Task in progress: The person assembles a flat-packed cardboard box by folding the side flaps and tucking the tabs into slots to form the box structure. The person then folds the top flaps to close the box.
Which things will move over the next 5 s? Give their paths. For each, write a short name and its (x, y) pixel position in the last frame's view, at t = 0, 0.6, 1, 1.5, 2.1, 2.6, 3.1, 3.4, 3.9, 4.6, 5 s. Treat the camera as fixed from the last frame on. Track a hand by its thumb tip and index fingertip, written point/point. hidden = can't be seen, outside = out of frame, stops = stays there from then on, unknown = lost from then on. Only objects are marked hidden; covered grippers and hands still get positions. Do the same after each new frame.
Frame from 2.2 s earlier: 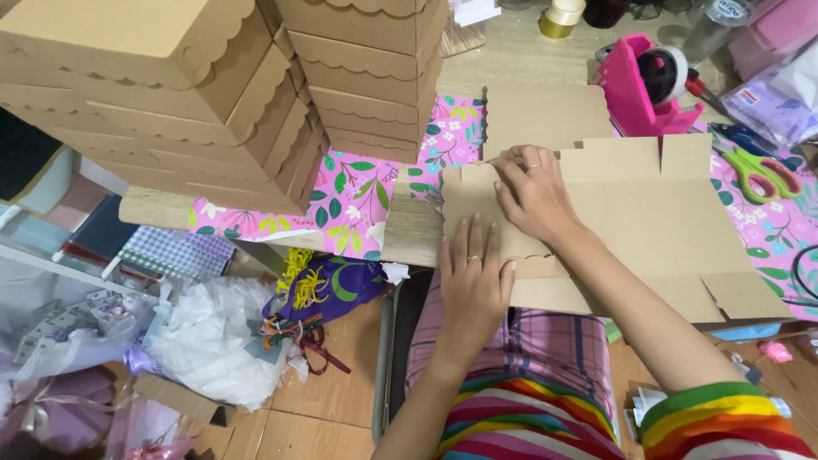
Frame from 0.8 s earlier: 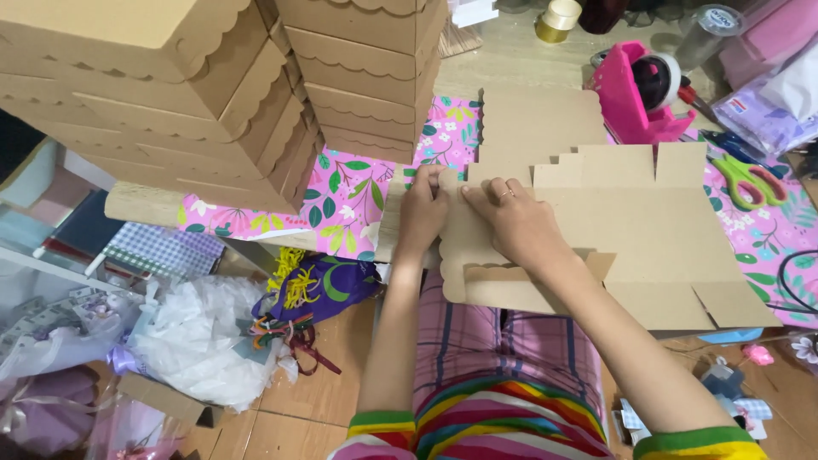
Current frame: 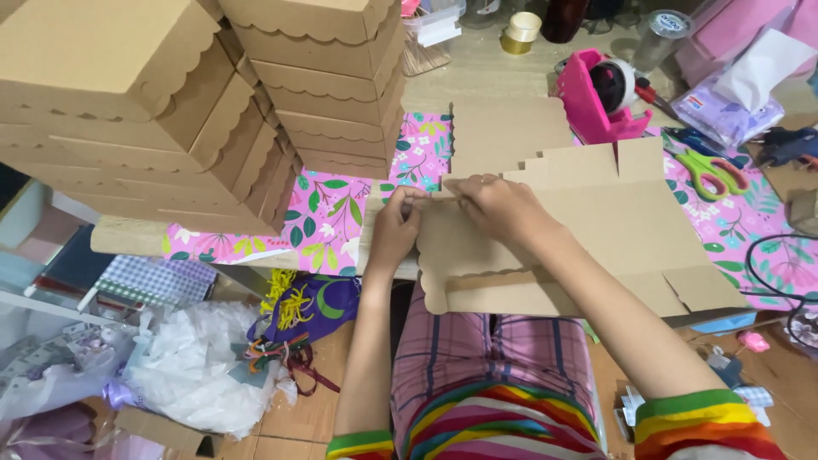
brown cardboard box blank with scalloped lid: (565, 230) (568, 226) (570, 230) (572, 233) (573, 233) (567, 232) (572, 234) (574, 234) (580, 235) stops
left hand: (417, 207)/(426, 198) (420, 211)/(433, 209) (420, 205)/(437, 210) (430, 203)/(442, 206) (461, 277)/(466, 253) (432, 278)/(439, 233) (448, 285)/(453, 250) (457, 303)/(461, 289) (461, 292)/(461, 292) (470, 289)/(465, 287) (473, 303)/(467, 303)
right hand: (468, 199)/(455, 190) (459, 266)/(464, 270) (457, 328)/(475, 317) (464, 304)/(473, 307) (465, 291)/(473, 301) (465, 292)/(466, 298) (461, 285)/(462, 282) (475, 300)/(476, 294) (469, 313)/(471, 304) (480, 302)/(480, 314) (482, 315)/(483, 324)

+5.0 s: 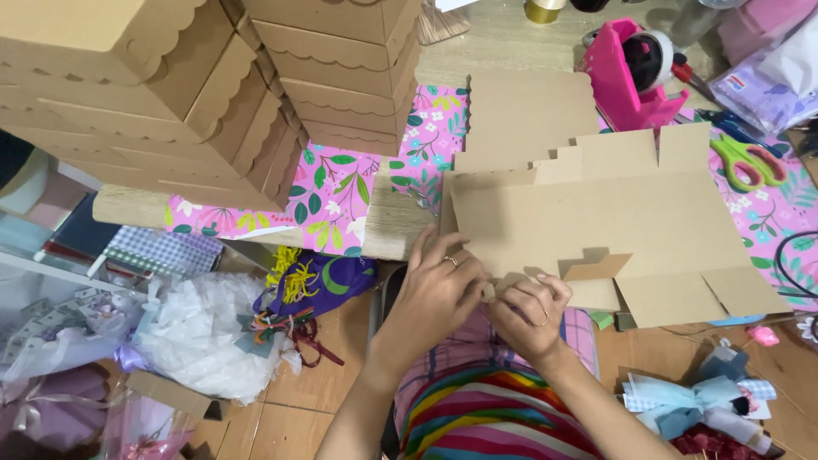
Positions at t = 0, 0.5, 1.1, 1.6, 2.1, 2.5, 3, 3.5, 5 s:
brown cardboard box blank with scalloped lid: (605, 224) (606, 224) (603, 222) (603, 218) (603, 219) (602, 218) (603, 218) (600, 217) (572, 177)
left hand: (483, 288)/(476, 288) (482, 293)/(478, 295) (484, 297)/(485, 296) (488, 292)/(484, 291) (486, 288)/(479, 288) (482, 297)/(480, 288) (486, 286)/(478, 292) (492, 309)/(491, 317) (510, 329)/(522, 320)
right hand: (491, 300)/(491, 310) (496, 307)/(496, 315) (496, 295)/(499, 308) (495, 298)/(497, 300) (492, 289)/(494, 297) (492, 285)/(500, 290) (495, 290)/(504, 295) (507, 306)/(508, 316) (749, 275)/(717, 238)

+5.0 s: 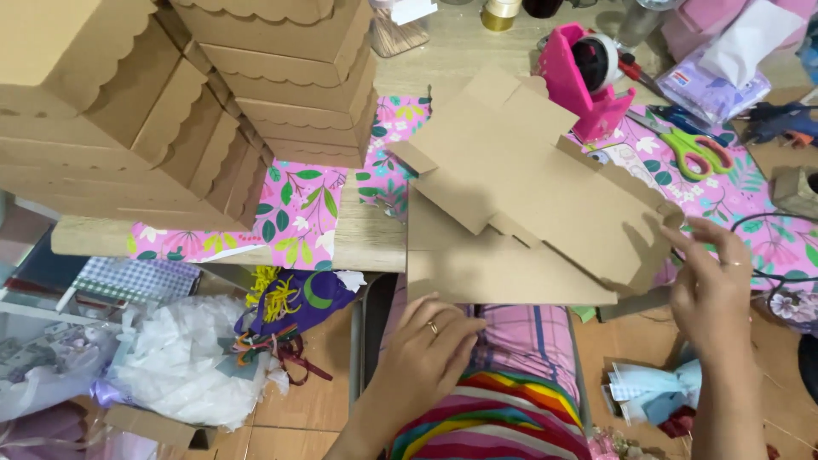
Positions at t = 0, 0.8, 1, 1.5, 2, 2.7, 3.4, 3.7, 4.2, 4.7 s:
brown cardboard box blank with scalloped lid: (530, 179) (552, 213) (548, 249) (460, 275) (452, 270) (451, 271) (451, 272) (454, 272) (456, 274) (452, 295)
left hand: (471, 334)/(483, 324) (576, 277)/(592, 275) (599, 308)/(618, 300) (544, 372)/(545, 320) (619, 272)/(602, 269) (600, 264)/(596, 264) (607, 274)/(606, 274) (611, 277)/(612, 278) (613, 277)/(617, 276) (610, 299)/(614, 281)
right hand: (700, 263)/(667, 230) (707, 303)/(696, 301) (744, 303)/(727, 301) (623, 277)/(608, 264) (624, 296)/(616, 299) (599, 286)/(594, 284) (595, 289)/(594, 293) (600, 289)/(598, 294) (609, 285)/(603, 292) (601, 286)/(602, 293)

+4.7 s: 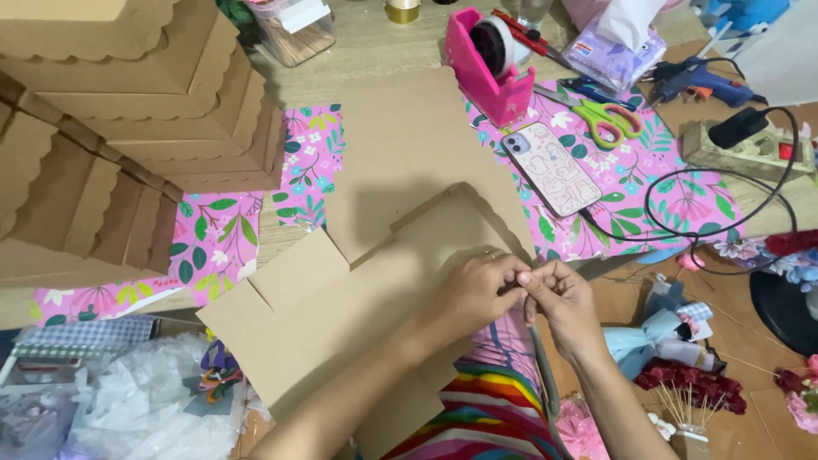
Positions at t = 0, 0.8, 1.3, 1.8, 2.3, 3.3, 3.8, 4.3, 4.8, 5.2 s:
brown cardboard box blank with scalloped lid: (377, 310) (382, 307) (423, 237) (420, 233) (416, 235) (423, 235) (427, 235) (446, 226) (432, 227) (424, 234)
left hand: (526, 290)/(528, 272) (523, 286)/(523, 280) (463, 331)/(478, 286) (440, 279)/(446, 286) (423, 267)/(433, 247) (447, 256)/(437, 209) (468, 280)/(428, 200) (453, 327)/(436, 268) (453, 285)/(450, 275) (449, 288)/(450, 283)
right hand: (524, 275)/(527, 282) (534, 285)/(525, 271) (567, 262)/(569, 261) (563, 264)/(562, 256) (556, 267)/(553, 258) (561, 256)/(569, 225) (564, 252)/(558, 250) (590, 238)/(590, 230) (515, 257)/(508, 243) (546, 241)/(547, 218)

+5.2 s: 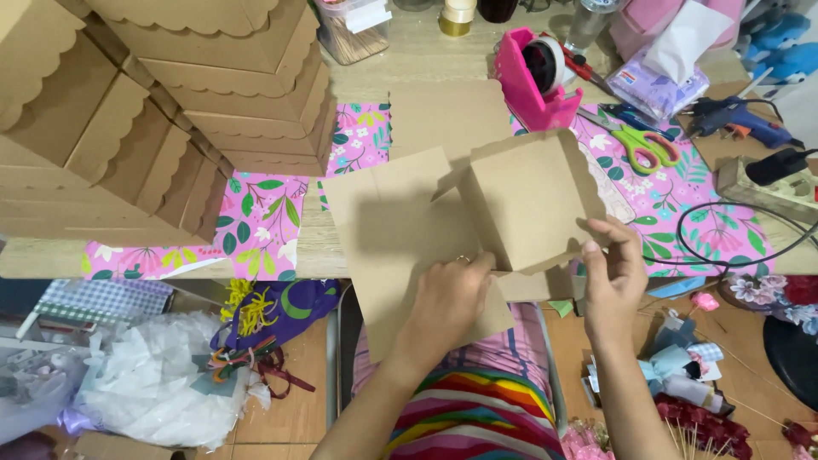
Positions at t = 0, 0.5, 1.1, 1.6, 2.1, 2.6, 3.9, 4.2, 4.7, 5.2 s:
brown cardboard box blank with scalloped lid: (469, 227) (482, 210) (480, 201) (479, 197) (478, 196) (484, 197) (481, 209) (483, 209) (477, 211) (499, 232)
left hand: (487, 282)/(488, 277) (493, 253)/(503, 254) (509, 233)/(480, 254) (506, 235)/(503, 230) (508, 242)/(502, 241) (516, 241)/(512, 233) (529, 245)/(524, 246) (527, 245)/(527, 246) (528, 244)/(523, 255) (516, 241)/(531, 238)
right hand: (589, 245)/(591, 223) (612, 238)/(636, 196) (524, 298)/(517, 308) (521, 268)/(514, 269) (523, 258)/(515, 260) (531, 253)/(526, 264) (538, 249)/(534, 256) (534, 246)/(531, 250) (532, 240)/(528, 245) (570, 221)/(552, 199)

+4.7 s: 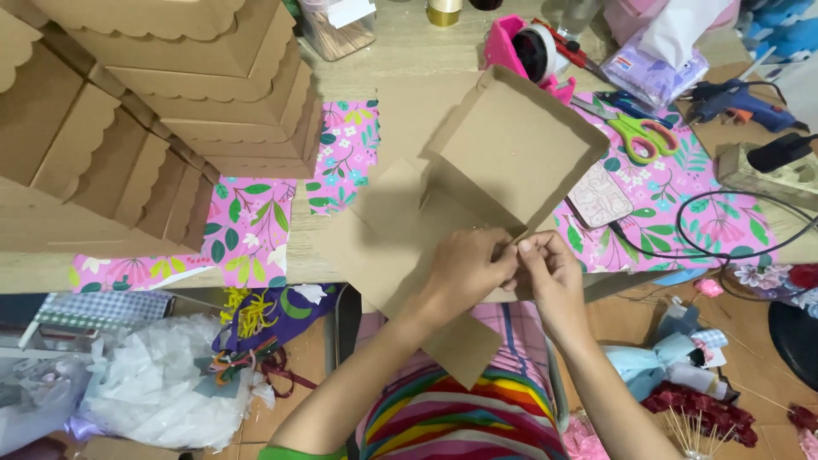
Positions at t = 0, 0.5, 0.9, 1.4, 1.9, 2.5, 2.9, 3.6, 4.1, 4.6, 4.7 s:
brown cardboard box blank with scalloped lid: (465, 213) (487, 236) (490, 240) (493, 231) (496, 228) (510, 199) (512, 197) (511, 201) stops
left hand: (518, 248)/(514, 259) (499, 251)/(517, 245) (468, 300)/(469, 267) (489, 286)/(481, 281) (514, 264)/(502, 273) (502, 268)/(501, 268) (507, 270)/(503, 268) (505, 272)/(505, 267) (501, 276)/(502, 272) stops
right hand: (523, 242)/(519, 247) (562, 221)/(543, 198) (523, 178)/(510, 169) (558, 191)/(547, 168) (539, 325)/(528, 351) (535, 284)/(544, 297) (524, 281)/(532, 287) (525, 276)/(532, 291) (518, 280)/(525, 288) (510, 281)/(517, 285) (509, 283)/(515, 284)

